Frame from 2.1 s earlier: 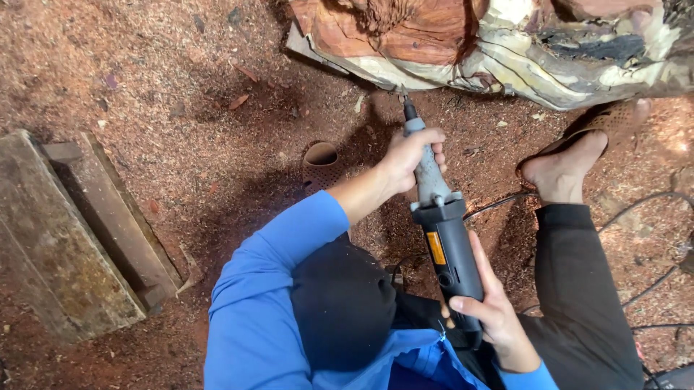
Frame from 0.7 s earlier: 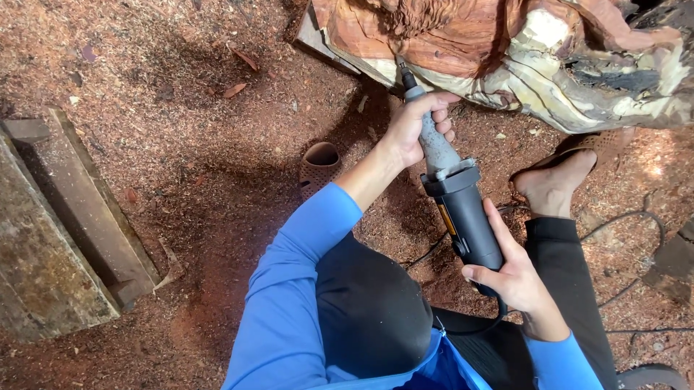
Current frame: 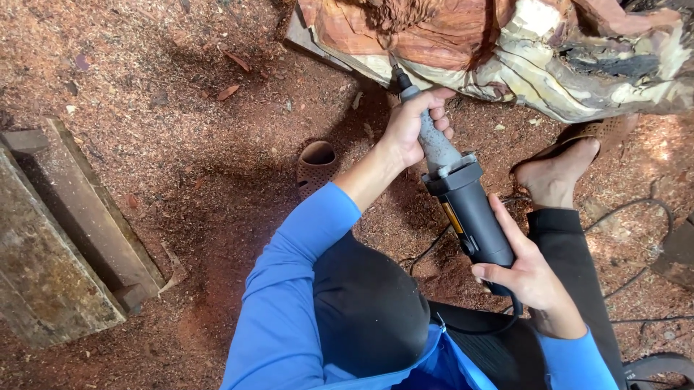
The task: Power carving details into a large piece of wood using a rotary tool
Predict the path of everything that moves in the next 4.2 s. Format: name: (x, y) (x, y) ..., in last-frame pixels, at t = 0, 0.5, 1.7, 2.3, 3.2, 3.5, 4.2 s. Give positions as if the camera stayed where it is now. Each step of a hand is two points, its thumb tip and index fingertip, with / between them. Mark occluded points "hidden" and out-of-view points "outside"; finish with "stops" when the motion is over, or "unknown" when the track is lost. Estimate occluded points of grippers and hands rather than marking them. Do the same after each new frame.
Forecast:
black and grey corded rotary grinder: (454, 182) (441, 201) (537, 129) (539, 133) (491, 153) (488, 155) (509, 165)
left hand: (442, 99)/(453, 91) (431, 119)/(444, 111) outside outside (500, 35)/(514, 29) (499, 36)/(509, 31) (514, 46)/(514, 54)
right hand: (472, 271)/(487, 194) (455, 294)/(470, 215) (544, 269)/(581, 190) (551, 275)/(588, 195) (497, 268)/(528, 201) (492, 268)/(523, 201) (521, 283)/(549, 217)

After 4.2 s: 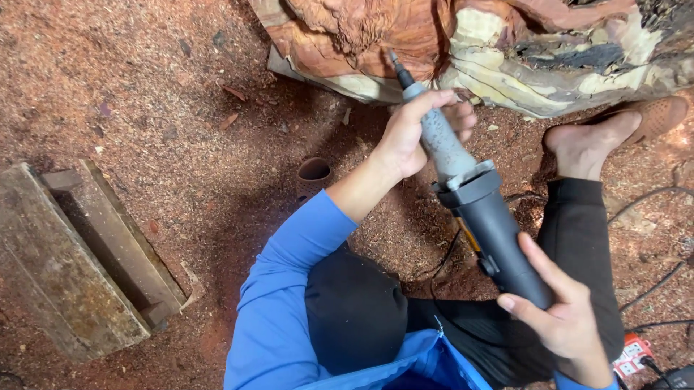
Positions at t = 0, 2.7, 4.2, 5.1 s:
black and grey corded rotary grinder: (472, 195) (538, 193) (470, 206) (472, 202)
left hand: (453, 94)/(458, 99) (476, 99)/(479, 108) (433, 129)/(440, 132) (429, 131)/(433, 136)
right hand: (504, 307)/(523, 240) (596, 340)/(609, 247) (510, 290)/(523, 230) (519, 287)/(528, 227)

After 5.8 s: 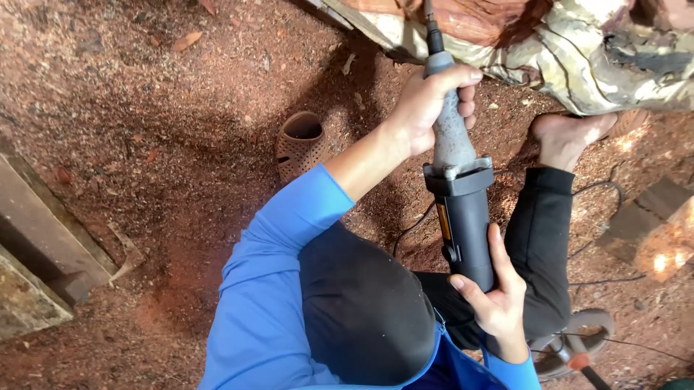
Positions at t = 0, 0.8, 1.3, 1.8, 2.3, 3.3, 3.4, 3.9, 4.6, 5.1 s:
black and grey corded rotary grinder: (460, 185) (444, 175) (432, 171) (431, 168) (430, 166) (428, 164) (427, 165) (412, 173) (418, 184) (435, 175)
left hand: (478, 78)/(473, 85) (452, 67)/(466, 46) (443, 56)/(466, 51) (444, 56)/(469, 45) (441, 53)/(463, 43) (435, 53)/(461, 42) (434, 52)/(461, 41) (425, 70)/(420, 60) (438, 84)/(434, 70) (444, 70)/(439, 71)
right hand: (454, 284)/(493, 227) (444, 272)/(478, 215) (424, 278)/(461, 218) (421, 279)/(458, 222) (421, 279)/(460, 221) (420, 274)/(456, 216) (419, 274)/(455, 217) (415, 269)/(442, 209) (413, 277)/(446, 217) (441, 278)/(470, 211)

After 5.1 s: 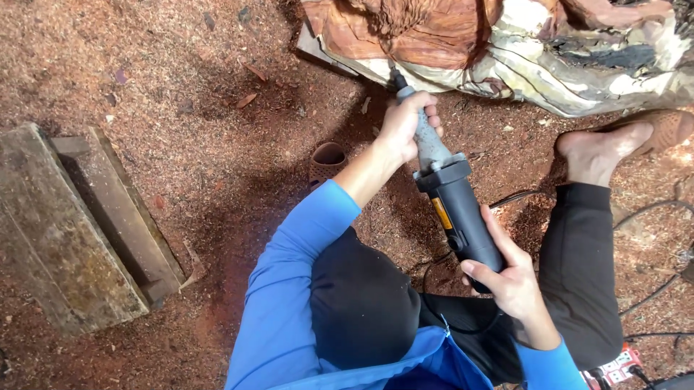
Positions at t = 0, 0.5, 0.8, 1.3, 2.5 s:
black and grey corded rotary grinder: (445, 181) (454, 180) (458, 180) (462, 181) (478, 200)
left hand: (436, 99)/(432, 101) (442, 99)/(437, 104) (443, 102)/(442, 103) (450, 105)/(446, 108) (467, 119)/(470, 113)
right hand: (467, 272)/(483, 208) (480, 273)/(495, 205) (484, 274)/(499, 205) (489, 275)/(504, 207) (499, 290)/(520, 226)

